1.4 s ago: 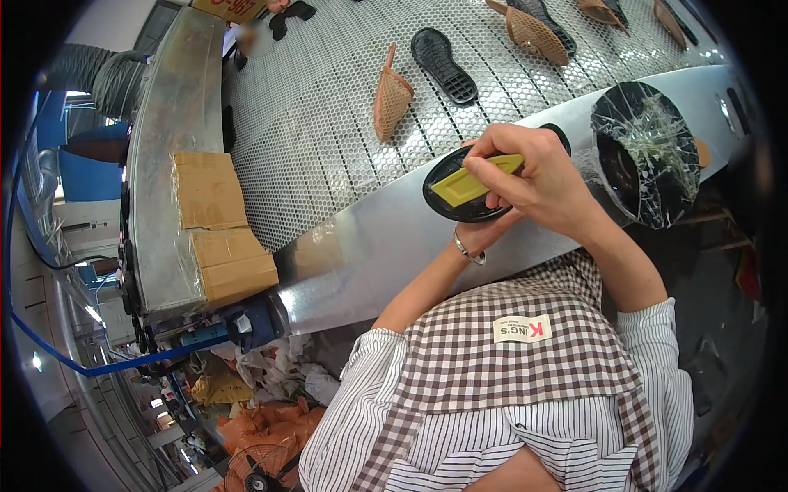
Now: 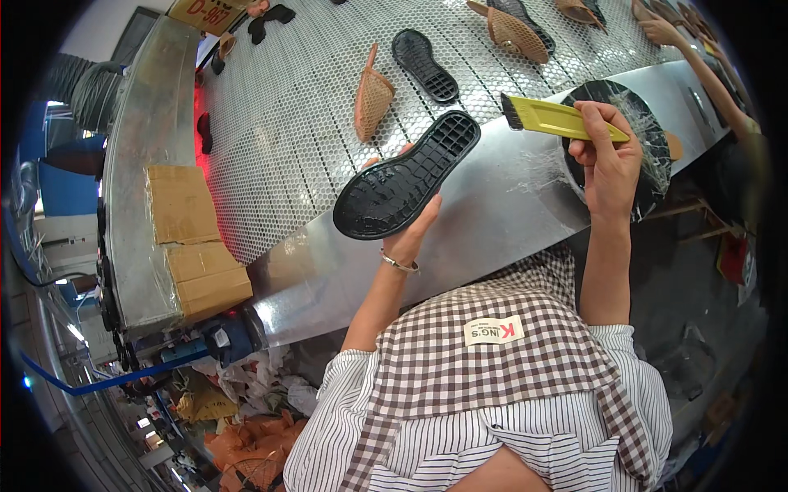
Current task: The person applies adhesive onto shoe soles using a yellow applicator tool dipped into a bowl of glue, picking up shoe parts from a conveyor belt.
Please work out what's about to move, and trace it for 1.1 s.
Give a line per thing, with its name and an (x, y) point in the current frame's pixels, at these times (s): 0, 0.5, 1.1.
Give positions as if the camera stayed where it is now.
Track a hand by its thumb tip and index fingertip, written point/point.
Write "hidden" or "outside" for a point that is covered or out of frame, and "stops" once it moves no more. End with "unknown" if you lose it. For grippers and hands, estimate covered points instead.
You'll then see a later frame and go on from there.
black rubber shoe sole: (408, 176) (413, 182) (432, 191)
yellow glue applicator brush: (563, 119) (477, 136) (484, 124)
left hand: (441, 200)/(387, 153) (377, 183)/(408, 162) (397, 188)/(426, 171)
right hand: (591, 109)/(578, 105) (497, 116)/(490, 119) (492, 115)/(489, 117)

